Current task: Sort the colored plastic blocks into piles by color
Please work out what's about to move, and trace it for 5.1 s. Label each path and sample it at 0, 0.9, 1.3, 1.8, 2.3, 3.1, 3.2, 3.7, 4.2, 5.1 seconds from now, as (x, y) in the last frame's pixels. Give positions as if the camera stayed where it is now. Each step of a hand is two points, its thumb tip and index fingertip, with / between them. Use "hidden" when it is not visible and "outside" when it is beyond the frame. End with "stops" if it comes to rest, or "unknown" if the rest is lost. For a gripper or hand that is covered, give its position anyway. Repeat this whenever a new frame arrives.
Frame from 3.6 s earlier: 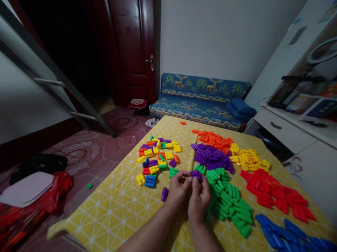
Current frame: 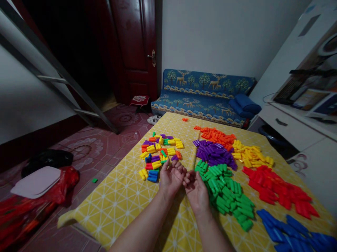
yellow block: (171, 151) (173, 160) (174, 164) (177, 166) (182, 171) (190, 182) (190, 181) (189, 181) stops
orange block: (179, 155) (179, 156) (179, 169) (186, 168) stops
left hand: (171, 159)/(174, 165) (184, 165)/(184, 163) (177, 170)/(181, 166) (180, 169)/(182, 165) (182, 162)/(184, 163) (174, 159)/(181, 159) (177, 163)/(180, 160) (179, 167)/(176, 163) (180, 168)/(177, 162) (169, 157)/(171, 168)

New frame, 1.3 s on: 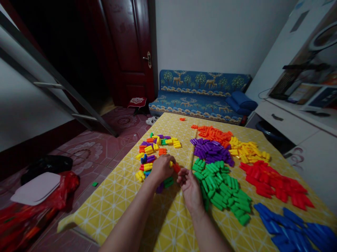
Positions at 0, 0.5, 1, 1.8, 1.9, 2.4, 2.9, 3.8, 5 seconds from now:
yellow block: (172, 164) (174, 165) (179, 170) (188, 180) (188, 180) (187, 180) (187, 180) (186, 179) hidden
left hand: (174, 169)/(178, 165) (177, 168)/(179, 164) (178, 161)/(181, 162) (170, 159)/(177, 158) (174, 162)/(177, 159) (175, 166)/(173, 162) (175, 166)/(174, 161) (165, 156)/(167, 167) (185, 173)/(188, 163)
right hand: (190, 170)/(184, 171) (190, 170)/(183, 171) (181, 174)/(183, 165) (191, 174)/(190, 172) (191, 174)/(190, 172) (190, 173)/(189, 173) (190, 173)/(189, 173) (189, 173)/(188, 173) (249, 145)/(250, 146)

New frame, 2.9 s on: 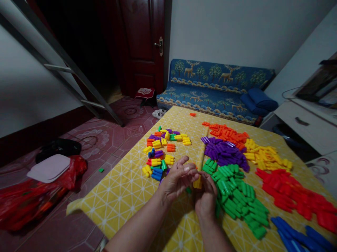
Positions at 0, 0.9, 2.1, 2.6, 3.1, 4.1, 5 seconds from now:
orange block: (194, 167) (194, 167) (194, 167) (191, 169) (189, 171) (207, 165) hidden
left hand: (190, 169)/(186, 160) (177, 154)/(179, 167) (196, 174)/(199, 163) (193, 172)/(195, 170) (184, 170)/(189, 168) (194, 174)/(197, 175) (192, 170)/(196, 171)
right hand: (202, 175)/(201, 175) (201, 175)/(199, 174) (273, 151)/(274, 152) (199, 171)/(194, 167) (195, 177)/(190, 164) (204, 165)/(204, 157) (200, 151)/(198, 151)

